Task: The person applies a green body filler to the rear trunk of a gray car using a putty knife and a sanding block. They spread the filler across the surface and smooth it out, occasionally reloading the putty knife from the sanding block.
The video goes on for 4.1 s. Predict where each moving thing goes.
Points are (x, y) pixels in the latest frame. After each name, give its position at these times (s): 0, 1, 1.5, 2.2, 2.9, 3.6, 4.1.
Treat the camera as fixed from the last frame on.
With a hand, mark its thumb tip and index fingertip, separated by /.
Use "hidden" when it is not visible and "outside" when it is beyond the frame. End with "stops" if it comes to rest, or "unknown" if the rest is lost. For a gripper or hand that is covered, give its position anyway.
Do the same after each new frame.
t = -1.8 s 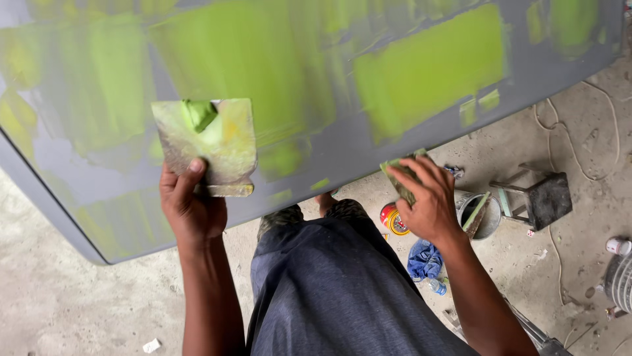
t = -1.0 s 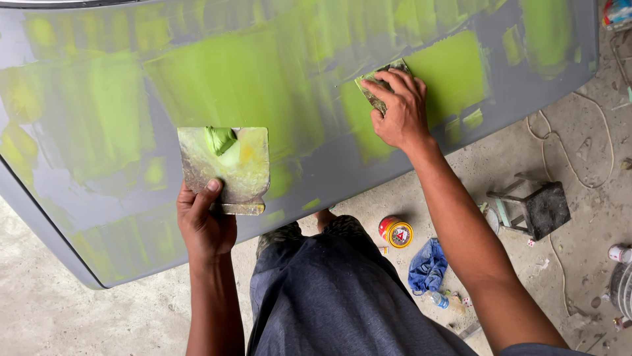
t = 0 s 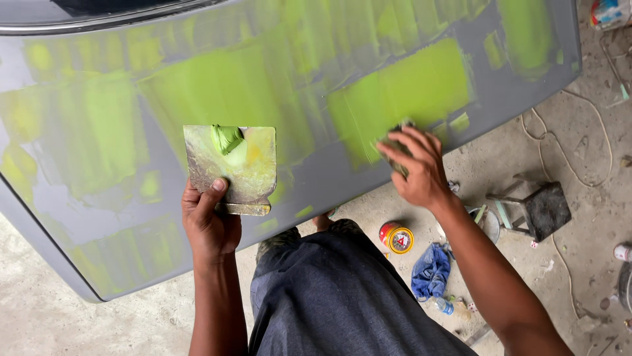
wide metal scraper with green filler blob and yellow stain: (231, 168) (250, 164) (240, 167) (264, 163) (253, 169) (269, 162) (265, 166)
small putty spreader with crusty grip: (397, 146) (392, 162) (390, 79) (410, 142) (392, 74) (409, 155) (410, 72)
left hand: (221, 177)/(213, 169) (241, 174)/(233, 165) (229, 178)/(222, 169) (254, 172)/(247, 163) (243, 181)/(235, 173) (259, 170)/(252, 160) (254, 175)/(247, 166)
right hand: (401, 166)/(378, 146) (394, 187)/(375, 172) (390, 104)/(372, 82) (410, 168)/(389, 145) (388, 101)/(371, 78) (409, 178)/(390, 165) (409, 98)/(391, 75)

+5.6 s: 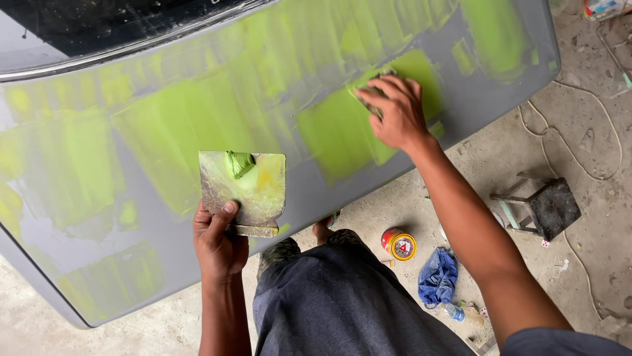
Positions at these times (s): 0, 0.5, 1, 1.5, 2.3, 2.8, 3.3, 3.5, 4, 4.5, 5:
wide metal scraper with green filler blob and yellow stain: (243, 192) (250, 187) (255, 187) (250, 191) (274, 189) (272, 195) (269, 205) (278, 198) (283, 208) (329, 188) (340, 195)
small putty spreader with crusty grip: (375, 93) (387, 135) (405, 110) (399, 74) (411, 128) (420, 127) (389, 89) (407, 133) (370, 82) (410, 151) (405, 169)
left hand: (232, 200)/(224, 193) (240, 197)/(233, 188) (244, 197)/(237, 189) (240, 202)/(234, 194) (264, 198)/(258, 190) (262, 203)/(255, 196) (260, 212)/(251, 206) (269, 206)/(261, 200) (272, 215)/(263, 209) (315, 201)/(309, 194) (324, 201)/(318, 198)
right hand: (377, 113)/(359, 94) (390, 156)/(373, 145) (408, 130)/(388, 108) (403, 100)/(383, 81) (413, 152)/(393, 135) (423, 141)/(402, 127) (394, 107)/(377, 97) (410, 153)/(393, 143) (369, 103)/(354, 85) (436, 168)/(426, 129) (418, 189)/(394, 166)

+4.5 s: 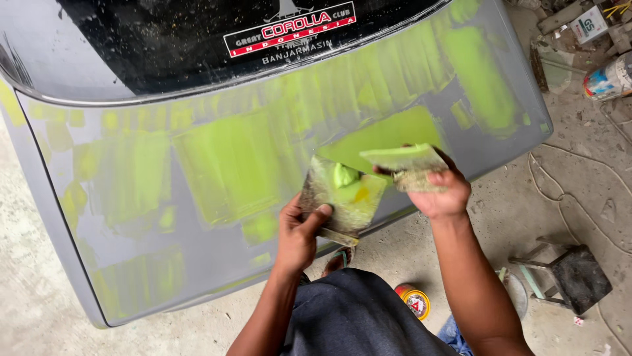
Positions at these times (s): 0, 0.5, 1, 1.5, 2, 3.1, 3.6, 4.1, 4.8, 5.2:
wide metal scraper with green filler blob and yellow stain: (342, 199) (350, 199) (351, 195) (369, 175) (339, 169) (388, 188) (383, 206) (365, 216) (351, 190) (376, 195)
small putty spreader with crusty grip: (407, 166) (403, 180) (421, 163) (405, 195) (422, 195) (409, 186) (433, 178) (413, 186) (397, 181) (424, 155)
left hand: (330, 208)/(325, 202) (337, 203)/(333, 200) (340, 199)/(338, 196) (356, 176)/(353, 170) (327, 176)/(324, 173) (381, 219)/(388, 175) (364, 227)/(378, 196) (363, 229)/(371, 229) (347, 200)/(344, 197) (356, 198)/(356, 197)
right hand: (428, 182)/(418, 148) (414, 197)/(395, 178) (405, 186)/(413, 182) (379, 217)/(382, 220) (449, 192)/(435, 174) (417, 179)/(417, 168) (447, 166)/(447, 151) (412, 180)/(415, 157) (414, 199)/(396, 208) (444, 173)/(415, 168)

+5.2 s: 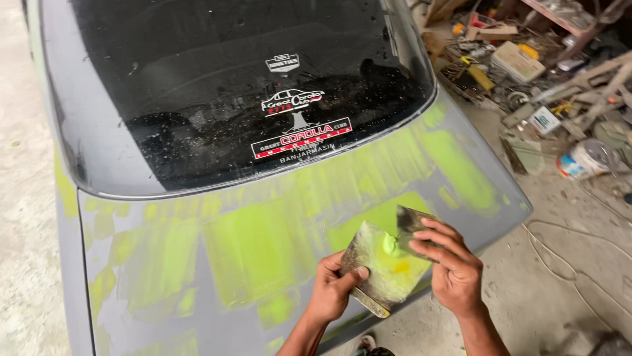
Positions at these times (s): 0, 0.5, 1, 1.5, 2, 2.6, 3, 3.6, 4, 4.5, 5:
wide metal scraper with green filler blob and yellow stain: (383, 267) (430, 224) (519, 210) (471, 202) (347, 216) (352, 223) (351, 225) (350, 228) (357, 226) (364, 223) (347, 228)
small putty spreader with crusty grip: (417, 231) (513, 219) (569, 196) (491, 204) (471, 216) (472, 212) (446, 196) (412, 200) (428, 230) (445, 264) (412, 196)
left hand: (367, 270)/(367, 270) (422, 234)/(418, 235) (518, 222)/(522, 219) (474, 219)/(470, 198) (345, 227)/(341, 219) (350, 231)/(346, 228) (348, 234)/(344, 231) (348, 238)/(344, 235) (354, 235)/(351, 234) (360, 233)/(357, 231) (344, 238)/(341, 236)
right hand: (435, 246)/(412, 242) (546, 225)/(520, 200) (573, 228)/(559, 194) (502, 224)/(482, 204) (499, 212)/(473, 197) (507, 206)/(469, 192) (448, 208)/(441, 187) (416, 217)/(398, 202) (431, 250)/(412, 232) (450, 285)/(430, 265) (416, 211)/(399, 194)

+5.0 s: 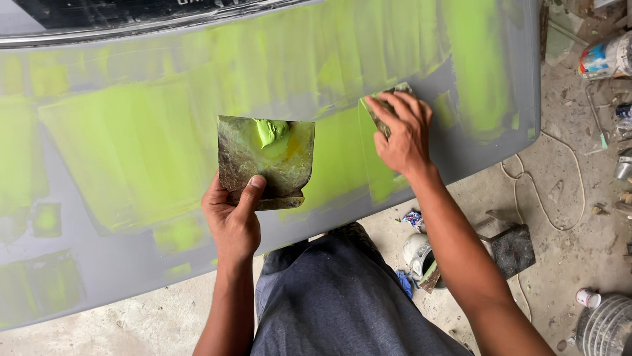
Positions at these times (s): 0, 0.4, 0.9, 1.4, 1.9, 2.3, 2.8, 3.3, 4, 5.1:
wide metal scraper with green filler blob and yellow stain: (265, 162) (258, 163) (276, 158) (265, 162) (275, 162) (295, 163) (282, 167) (291, 168) (294, 164) (308, 159)
small putty spreader with crusty grip: (387, 107) (381, 126) (394, 197) (403, 108) (404, 140) (413, 190) (406, 116) (403, 150) (422, 111) (436, 187)
left hand: (256, 179)/(252, 175) (251, 179)/(245, 176) (267, 174)/(261, 171) (257, 177)/(251, 173) (268, 178)/(263, 175) (287, 177)/(281, 174) (274, 180)/(268, 177) (283, 183)/(277, 181) (286, 178)/(282, 174) (300, 172)/(296, 170)
right hand: (385, 131)/(368, 101) (381, 152)/(362, 134) (392, 223)/(374, 204) (399, 131)/(382, 107) (401, 166)/(383, 144) (409, 213)/(393, 193) (402, 139)/(387, 115) (401, 172)/(383, 160) (416, 134)/(404, 111) (432, 208)/(417, 191)

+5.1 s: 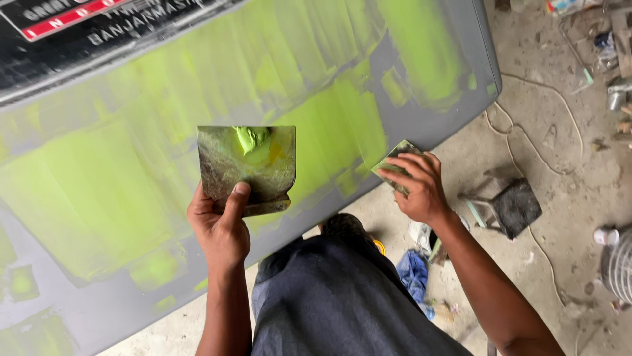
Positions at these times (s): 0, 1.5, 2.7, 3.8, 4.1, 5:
wide metal scraper with green filler blob and yellow stain: (247, 169) (247, 181) (310, 183) (344, 154) (292, 145) (295, 166)
small putty spreader with crusty grip: (398, 165) (367, 90) (418, 168) (410, 153) (389, 99) (401, 143)
left hand: (241, 184)/(236, 183) (242, 196)/(235, 195) (300, 196)/(296, 192) (330, 165)/(325, 158) (278, 156)/(272, 150) (284, 182)/(277, 176)
right hand: (400, 186)/(379, 173) (369, 113)/(348, 92) (426, 186)/(419, 150) (382, 180)/(391, 188) (387, 123)/(368, 96) (402, 155)/(385, 143)

